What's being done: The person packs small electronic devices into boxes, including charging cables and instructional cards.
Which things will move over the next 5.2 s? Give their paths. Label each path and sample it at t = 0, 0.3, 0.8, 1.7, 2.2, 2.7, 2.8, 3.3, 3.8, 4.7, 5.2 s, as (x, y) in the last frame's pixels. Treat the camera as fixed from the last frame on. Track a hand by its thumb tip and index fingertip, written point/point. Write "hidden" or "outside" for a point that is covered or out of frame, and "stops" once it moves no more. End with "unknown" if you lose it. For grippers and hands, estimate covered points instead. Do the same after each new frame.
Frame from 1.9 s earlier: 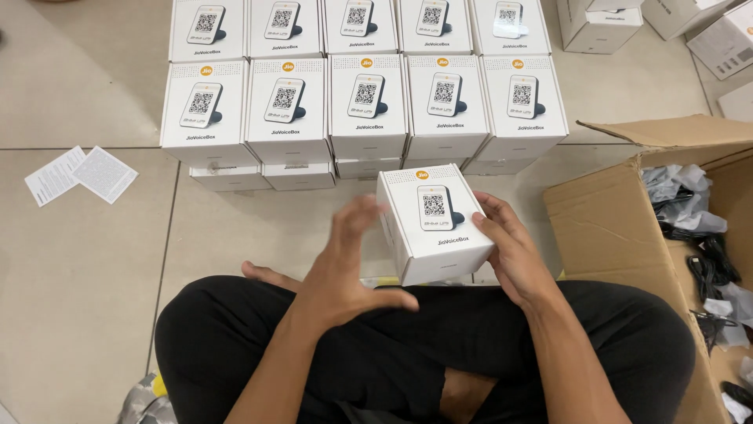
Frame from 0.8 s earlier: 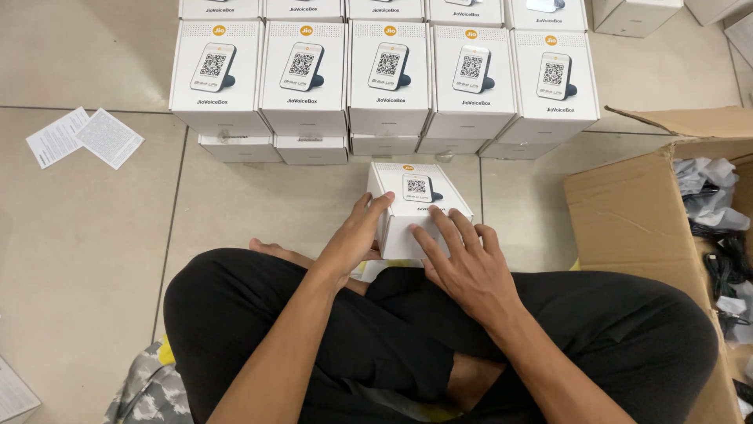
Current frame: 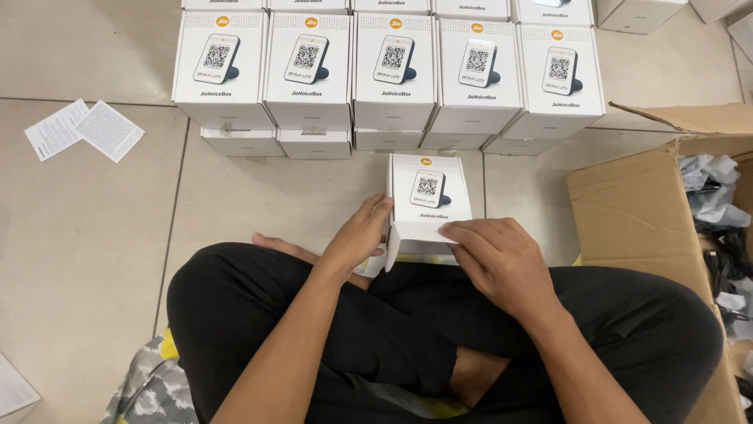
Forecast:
left hand: (389, 198)/(384, 195) (388, 204)/(379, 198) (389, 223)/(381, 211) (394, 221)/(385, 207) (398, 235)/(382, 202) (402, 222)/(380, 196) (397, 222)/(382, 199) (393, 223)/(384, 199) (462, 250)/(461, 224) outside outside
right hand: (455, 244)/(446, 229) (470, 209)/(460, 194) (466, 88)/(469, 56) (458, 192)/(446, 181) (463, 191)/(446, 174) (459, 193)/(460, 182) (475, 195)/(491, 183) (457, 233)/(467, 226) (520, 253)/(553, 203) outside (740, 256)/outside

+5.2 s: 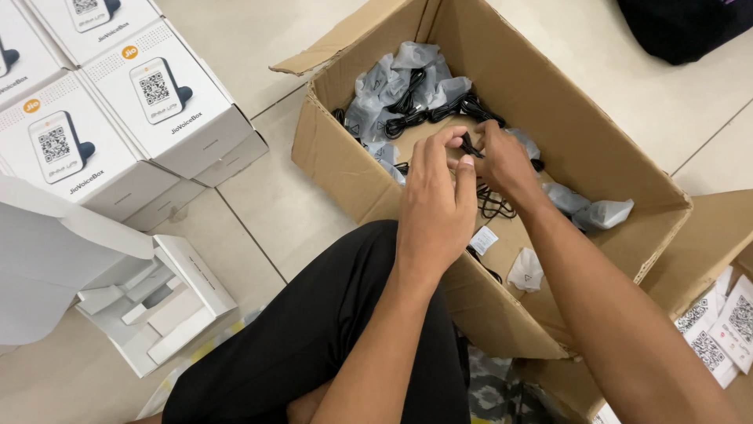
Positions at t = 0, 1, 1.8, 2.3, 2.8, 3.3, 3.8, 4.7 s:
coiled black cable: (469, 145) (484, 154) (180, 341) (136, 321) (143, 303) (130, 304) stops
power adapter in translucent bag: (524, 144) (509, 168) (453, 146) (165, 256) (147, 284) (140, 287) (146, 285) (147, 285)
left hand: (469, 161)/(463, 130) (479, 173)/(476, 150) (256, 311)/(239, 268) (161, 314)/(163, 294) (186, 311)/(183, 291) (184, 310)/(183, 296) (184, 309)/(184, 297) (177, 306)/(180, 297)
right hand: (467, 157)/(481, 133) (511, 145)/(515, 131) (461, 180)/(471, 126) (175, 278)/(177, 231) (166, 287)/(151, 265) (171, 270)/(158, 268) (189, 267)/(174, 266) (185, 268)/(178, 271)

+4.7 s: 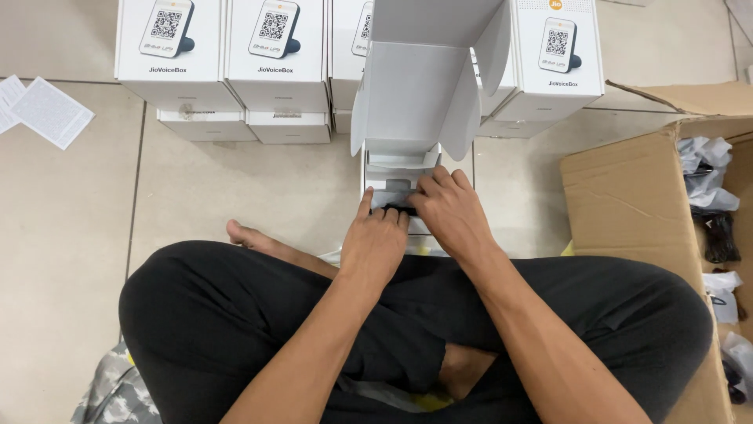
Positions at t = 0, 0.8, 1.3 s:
left hand: (394, 228)/(396, 221) (386, 243)/(384, 225) (363, 241)/(367, 242)
right hand: (427, 205)/(417, 202) (428, 187)/(425, 159) (419, 216)/(419, 207)

